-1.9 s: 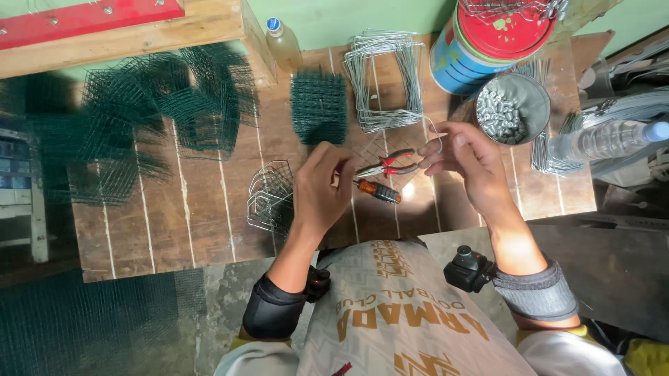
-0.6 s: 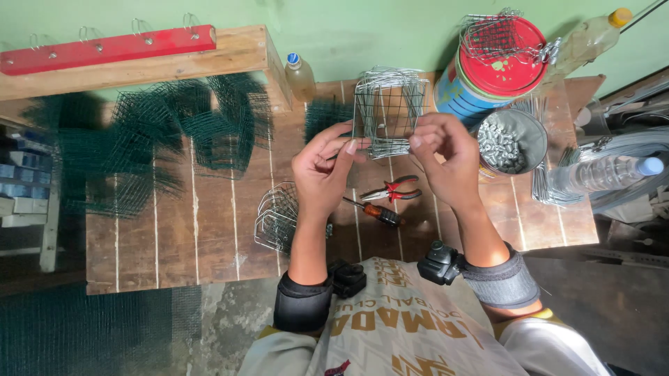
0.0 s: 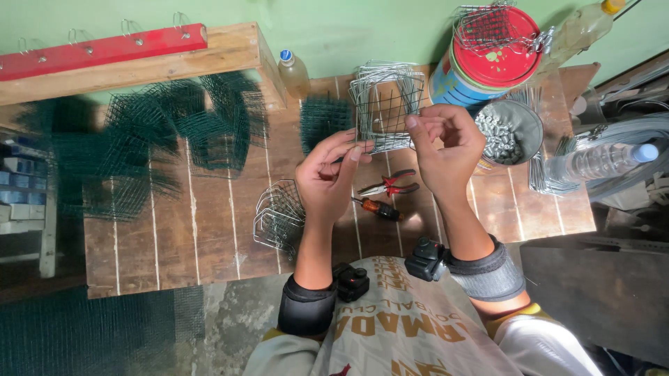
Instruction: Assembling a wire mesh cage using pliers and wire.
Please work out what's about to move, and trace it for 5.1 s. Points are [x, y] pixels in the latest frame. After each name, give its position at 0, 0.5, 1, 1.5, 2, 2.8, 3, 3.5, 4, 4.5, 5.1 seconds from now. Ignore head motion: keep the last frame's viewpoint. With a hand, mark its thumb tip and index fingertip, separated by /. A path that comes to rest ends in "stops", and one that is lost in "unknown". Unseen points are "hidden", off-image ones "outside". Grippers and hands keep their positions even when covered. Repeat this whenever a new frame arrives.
small green wire mesh panel: [385, 113] [395, 121] [388, 125] [387, 126] [387, 128] [392, 132] [395, 134] [398, 137] [405, 137] stops
bent silver wire frame with long tail: [383, 101] [391, 106] [384, 107] [382, 108] [384, 108] [385, 122] [388, 123] [391, 123] [397, 124] [406, 124] [391, 121]
left hand: [357, 150]/[354, 133] [369, 153]/[368, 137] [352, 149]/[352, 133] [354, 148]/[352, 130] [357, 148]/[357, 129] [372, 150]/[368, 144] [373, 151]/[371, 145] [373, 152]/[370, 143] [380, 160]/[375, 150] [391, 158]/[389, 150] [376, 153]/[372, 142]
right hand: [410, 118]/[423, 115] [428, 108]/[423, 109] [421, 118]/[408, 122] [416, 120]/[420, 119] [417, 121]/[414, 121] [421, 118]/[418, 129] [424, 118]/[422, 128] [425, 117]/[431, 109] [431, 120]/[430, 124] [453, 115]/[448, 123] [449, 115]/[446, 120]

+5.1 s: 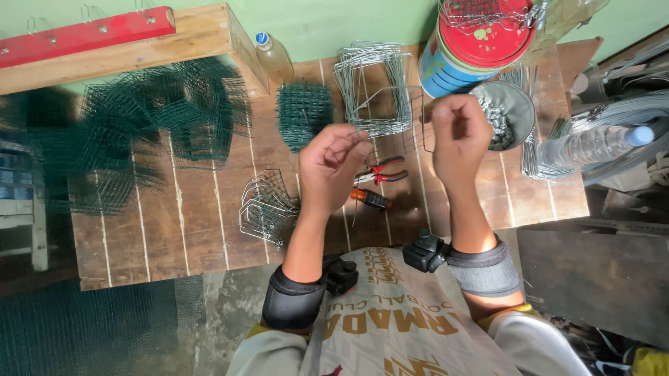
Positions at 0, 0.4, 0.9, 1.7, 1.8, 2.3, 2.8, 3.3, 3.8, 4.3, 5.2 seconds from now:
small green wire mesh panel: [399, 127] [362, 146] [368, 128] [377, 118] [380, 118] [389, 121] [370, 140] [283, 162] [243, 144] [219, 136] [216, 118]
bent silver wire frame with long tail: [380, 113] [348, 115] [354, 112] [371, 102] [375, 102] [390, 103] [370, 111] [260, 138] [237, 137] [210, 130] [202, 107]
red-handled needle-nose pliers: [378, 172] [378, 172] [378, 172] [378, 172] [378, 172] [378, 172] [378, 172] [378, 172] [377, 173] [374, 177] [321, 192]
left hand: [365, 148]/[361, 136] [332, 142]/[327, 128] [356, 166]/[348, 128] [347, 155]/[346, 146] [349, 155]/[348, 147] [358, 156]/[346, 129] [377, 190]/[370, 158] [300, 189]/[263, 155] [279, 187]/[240, 150] [265, 185]/[213, 146] [256, 175]/[216, 139]
right hand: [442, 105]/[439, 111] [398, 150]/[398, 130] [402, 147]/[402, 139] [400, 155]/[405, 155] [406, 154]/[407, 150] [409, 157]/[411, 161] [395, 159]/[392, 158] [337, 184]/[339, 180] [389, 184]/[384, 170] [383, 182]/[385, 168] [352, 215]/[317, 176]

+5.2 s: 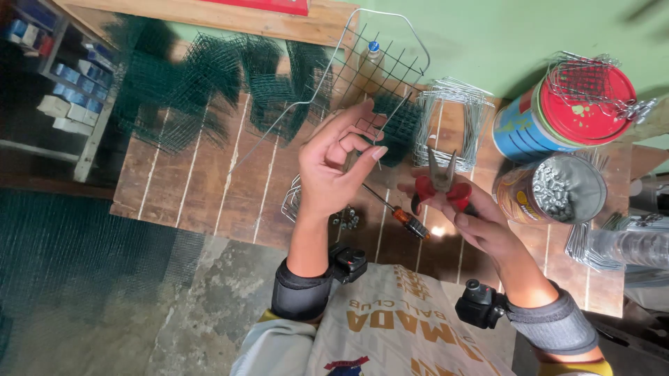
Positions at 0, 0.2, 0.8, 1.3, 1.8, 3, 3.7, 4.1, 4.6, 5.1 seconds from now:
small green wire mesh panel: [374, 86] [379, 79] [369, 75] [380, 76] [384, 81] [419, 108] [423, 107] [423, 105] [423, 105] [412, 99]
bent silver wire frame with long tail: [368, 71] [373, 66] [361, 67] [372, 70] [375, 77] [411, 91] [415, 90] [416, 90] [417, 90] [407, 91]
red-handled needle-nose pliers: [442, 186] [449, 166] [430, 179] [427, 172] [428, 174] [441, 172] [447, 180] stops
left hand: [380, 149]/[366, 103] [384, 148]/[374, 100] [375, 144]/[364, 98] [379, 149]/[373, 102] [377, 154]/[380, 105] [391, 187]/[397, 127] [401, 183]/[402, 129] [402, 185]/[402, 130] [403, 186]/[402, 130] [402, 171]/[405, 124]
right hand: [455, 218]/[422, 173] [446, 204]/[438, 165] [424, 196]/[425, 191] [427, 193]/[427, 186] [432, 194]/[436, 191] [445, 185]/[455, 179] [450, 188]/[465, 184] [452, 191]/[466, 184] [448, 198]/[465, 191] [448, 209]/[465, 202]

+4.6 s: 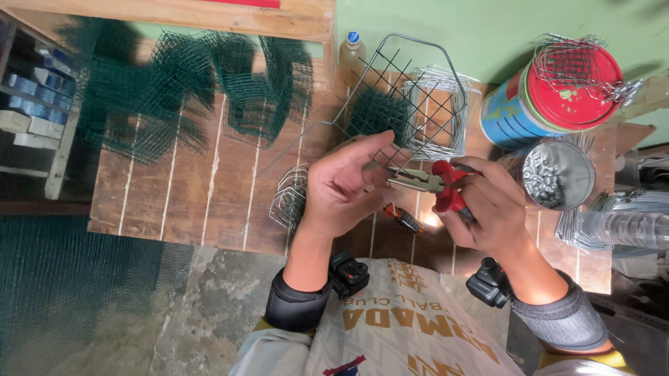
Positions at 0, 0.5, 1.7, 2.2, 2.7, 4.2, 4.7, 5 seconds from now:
small green wire mesh panel: [408, 108] [396, 103] [403, 118] [441, 128] [465, 162] [464, 133] [460, 138] [461, 142]
bent silver wire frame with long tail: [400, 92] [390, 95] [396, 122] [438, 103] [461, 142] [454, 124] [453, 128] [452, 132]
red-handled needle-nose pliers: [440, 185] [437, 186] [436, 188] [462, 187] [457, 208] [570, 120] [568, 131] [568, 128]
left hand: [393, 192]/[388, 136] [390, 177]/[390, 131] [381, 163]/[406, 133] [406, 197]/[419, 140] [416, 234]/[445, 184] [429, 181]/[446, 160] [428, 174]/[419, 169] [434, 180]/[437, 175]
right hand: [440, 200]/[456, 192] [440, 210]/[456, 201] [436, 207]/[448, 203] [462, 202]/[479, 196] [456, 219]/[481, 203] [505, 151]/[523, 166] [506, 156]/[533, 182] [504, 154]/[535, 181]

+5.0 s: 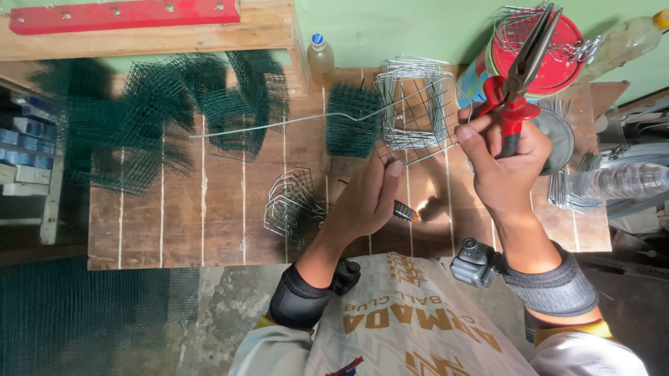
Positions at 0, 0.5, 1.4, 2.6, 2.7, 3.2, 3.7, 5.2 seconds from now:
small green wire mesh panel: [416, 123] [413, 123] [417, 129] [410, 140] [409, 140] [409, 139] [403, 138] [408, 131]
bent silver wire frame with long tail: [406, 115] [404, 112] [409, 116] [399, 127] [399, 127] [399, 123] [396, 124] [395, 116]
red-handled needle-nose pliers: [513, 92] [506, 94] [497, 100] [475, 116] [474, 117] [476, 116] [485, 112] [489, 156]
left hand: [396, 164]/[400, 159] [391, 164]/[391, 162] [389, 168]/[389, 168] [370, 137]/[378, 124] [371, 138]/[378, 125] [386, 149]/[376, 109] [397, 145]/[416, 120] [432, 149]/[418, 102]
right hand: [460, 128]/[493, 149] [458, 129]/[491, 155] [458, 133]/[490, 160] [442, 149]/[470, 166] [444, 151]/[472, 168] [449, 148]/[480, 168] [451, 141]/[482, 164] [497, 178]/[496, 186]

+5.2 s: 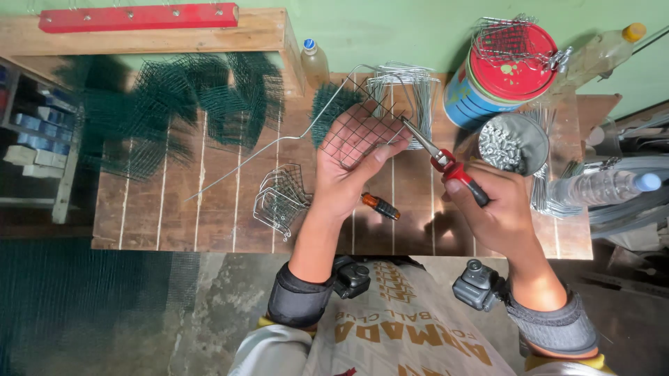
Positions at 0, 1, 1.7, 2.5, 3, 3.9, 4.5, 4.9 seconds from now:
small green wire mesh panel: [363, 133] [337, 134] [327, 126] [328, 133] [325, 135] [319, 140] [326, 135] [317, 128]
bent silver wire frame with long tail: [350, 117] [325, 121] [320, 113] [317, 120] [315, 128] [309, 140] [317, 139] [307, 118]
red-handled needle-nose pliers: [444, 162] [424, 147] [416, 141] [412, 144] [412, 144] [402, 142] [402, 145] [410, 138]
left hand: [384, 151]/[373, 105] [360, 143]/[342, 111] [348, 164]/[347, 116] [357, 158]/[345, 121] [356, 147]/[341, 117] [345, 127]/[340, 106] [348, 124]/[339, 109] [340, 147]/[324, 103]
right hand: [449, 184]/[451, 191] [427, 175]/[436, 164] [419, 149]/[435, 139] [410, 146]/[425, 141] [411, 157]/[429, 156] [401, 166]/[415, 159] [402, 169]/[414, 157] [412, 159]/[429, 149]

